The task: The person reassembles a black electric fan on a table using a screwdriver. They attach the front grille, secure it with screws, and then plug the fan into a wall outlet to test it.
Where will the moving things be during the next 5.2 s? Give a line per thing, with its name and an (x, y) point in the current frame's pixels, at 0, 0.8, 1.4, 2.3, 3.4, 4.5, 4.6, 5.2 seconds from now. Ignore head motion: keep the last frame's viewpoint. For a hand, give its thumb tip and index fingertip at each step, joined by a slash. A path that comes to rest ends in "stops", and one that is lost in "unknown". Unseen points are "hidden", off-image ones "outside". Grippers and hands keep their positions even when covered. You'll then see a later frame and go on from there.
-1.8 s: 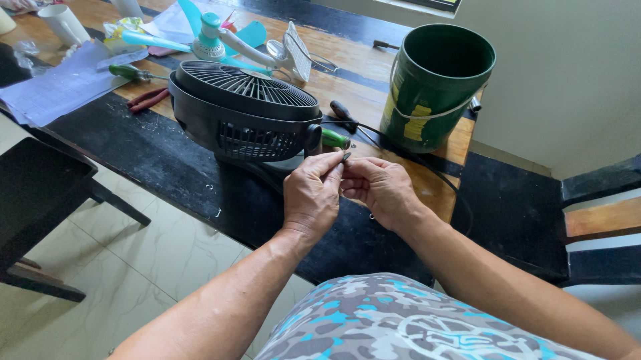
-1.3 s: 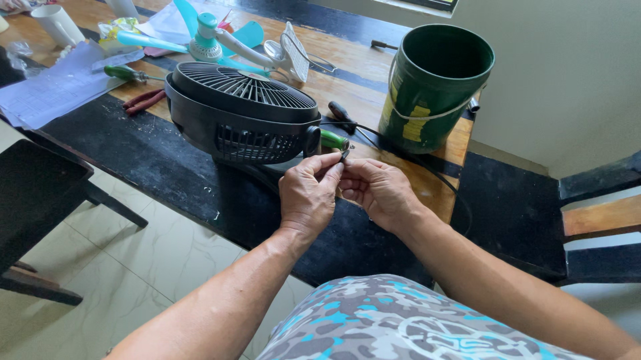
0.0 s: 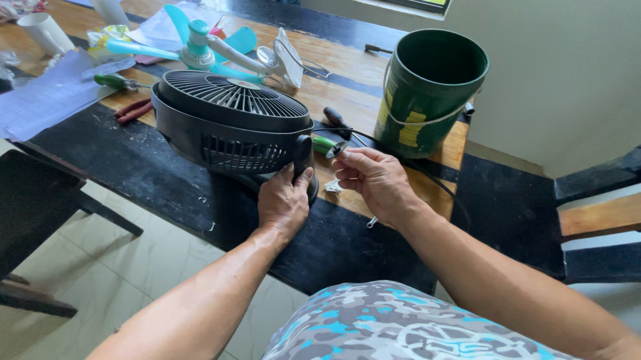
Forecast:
black electric fan: (235, 131) (224, 83) (224, 79) (227, 55) (217, 51) stops
screw with washer: (335, 151) (301, 99) (289, 89) (310, 65) (274, 37) (269, 38) stops
left hand: (310, 168)/(304, 167) (273, 110)/(270, 124) (274, 105)/(273, 126) (282, 72)/(276, 94) (280, 66)/(274, 87) stops
right hand: (349, 154)/(342, 155) (311, 101)/(307, 107) (293, 91)/(292, 94) (316, 69)/(315, 73) (279, 40)/(283, 38) (274, 41)/(276, 33) stops

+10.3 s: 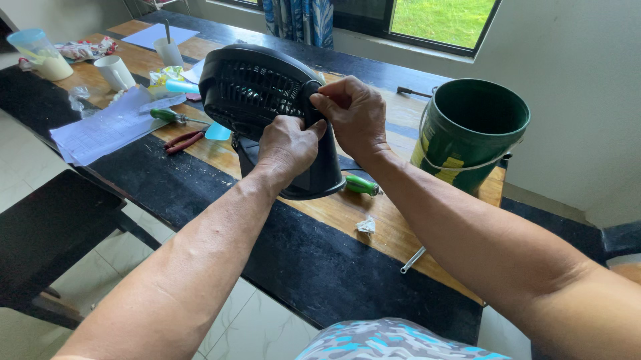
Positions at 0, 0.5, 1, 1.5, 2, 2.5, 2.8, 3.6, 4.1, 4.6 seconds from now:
black electric fan: (265, 105) (265, 106) (268, 106) (283, 146) (274, 155) (274, 155) (275, 158) (274, 158) (272, 157) (266, 151)
screw with washer: (314, 92) (315, 93) (322, 100) (348, 149) (341, 169) (343, 170) (343, 172) (344, 171) (342, 170) hidden
left hand: (323, 122)/(320, 140) (324, 122)/(319, 142) (329, 123)/(324, 142) (351, 183)/(347, 188) (298, 151)/(296, 164) (309, 146)/(274, 182) (345, 178)/(331, 173) (345, 181)/(340, 189) (346, 178)/(333, 172) (332, 162)/(327, 157)
right hand: (315, 98)/(323, 94) (316, 98)/(322, 94) (339, 175)/(347, 141) (335, 188)/(344, 165) (316, 207)/(331, 176) (323, 209)/(337, 175) (356, 186)/(348, 177) (388, 180)/(387, 178) (357, 192)/(362, 169) (368, 191)/(378, 196)

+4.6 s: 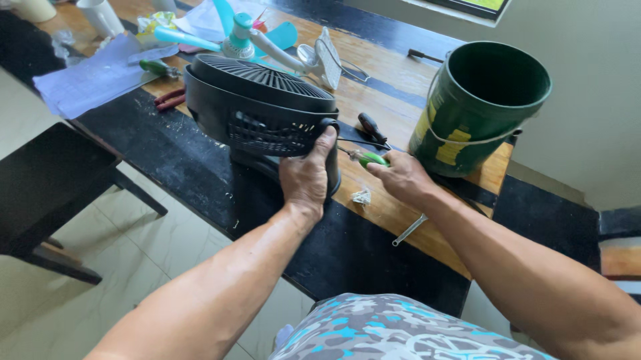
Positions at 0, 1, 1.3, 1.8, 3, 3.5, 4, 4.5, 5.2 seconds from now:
black electric fan: (262, 115) (259, 95) (260, 96) (259, 95) (263, 112) (262, 115) stops
green-handled screwdriver: (361, 156) (428, 167) (425, 166) (431, 167) (420, 204) (418, 201) (416, 203) (415, 202) (412, 197)
left hand: (333, 131)/(328, 126) (315, 95)/(312, 102) (318, 96)/(313, 104) (317, 99)/(313, 105) (326, 142)/(326, 167) (328, 142)/(324, 159) (329, 145)/(321, 149) (329, 146)/(318, 146) (327, 143)/(317, 142)
right hand: (369, 165)/(378, 170) (421, 170)/(421, 147) (421, 170)/(421, 146) (421, 168)/(428, 137) (410, 202)/(417, 194) (412, 201)/(423, 185) (409, 206)/(422, 188) (406, 208)/(422, 183) (409, 184)/(409, 192)

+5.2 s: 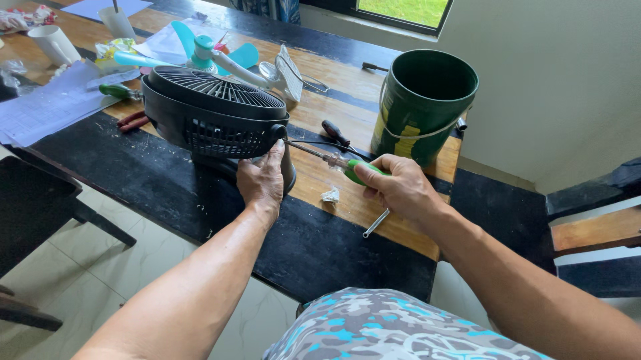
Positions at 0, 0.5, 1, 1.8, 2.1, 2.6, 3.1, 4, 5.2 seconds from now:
left hand: (282, 140)/(274, 142) (282, 141)/(274, 147) (282, 139)/(277, 147) (280, 138)/(271, 143) (281, 138)/(273, 141) (281, 141)/(276, 146) (284, 142)/(273, 149) (281, 142)/(267, 154) (283, 142)/(266, 154)
right hand: (356, 168)/(360, 178) (349, 174)/(360, 181) (350, 178)/(359, 175) (348, 181)/(361, 169) (345, 187)/(358, 173) (345, 188)/(361, 175) (347, 182)/(361, 166) (357, 170)/(368, 165) (345, 189)/(363, 165)

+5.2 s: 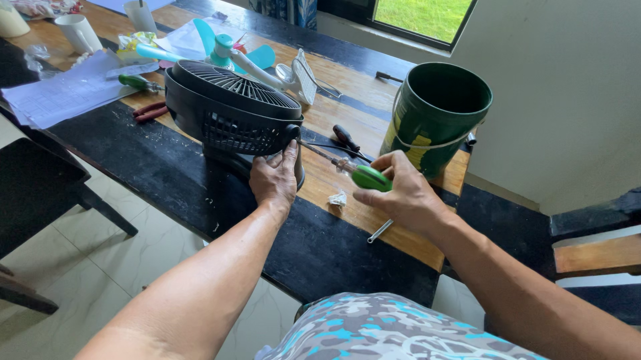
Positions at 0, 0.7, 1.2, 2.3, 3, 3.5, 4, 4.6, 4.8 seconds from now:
green-handled screwdriver: (352, 170) (355, 157) (354, 161) stops
right hand: (355, 192)/(374, 170) (360, 178)/(376, 156) (362, 182)/(381, 154) (356, 183)/(376, 167) (358, 176)/(374, 173) (357, 177)/(374, 161) (357, 180)/(378, 159) (353, 184)/(373, 160) (353, 177)/(370, 166)

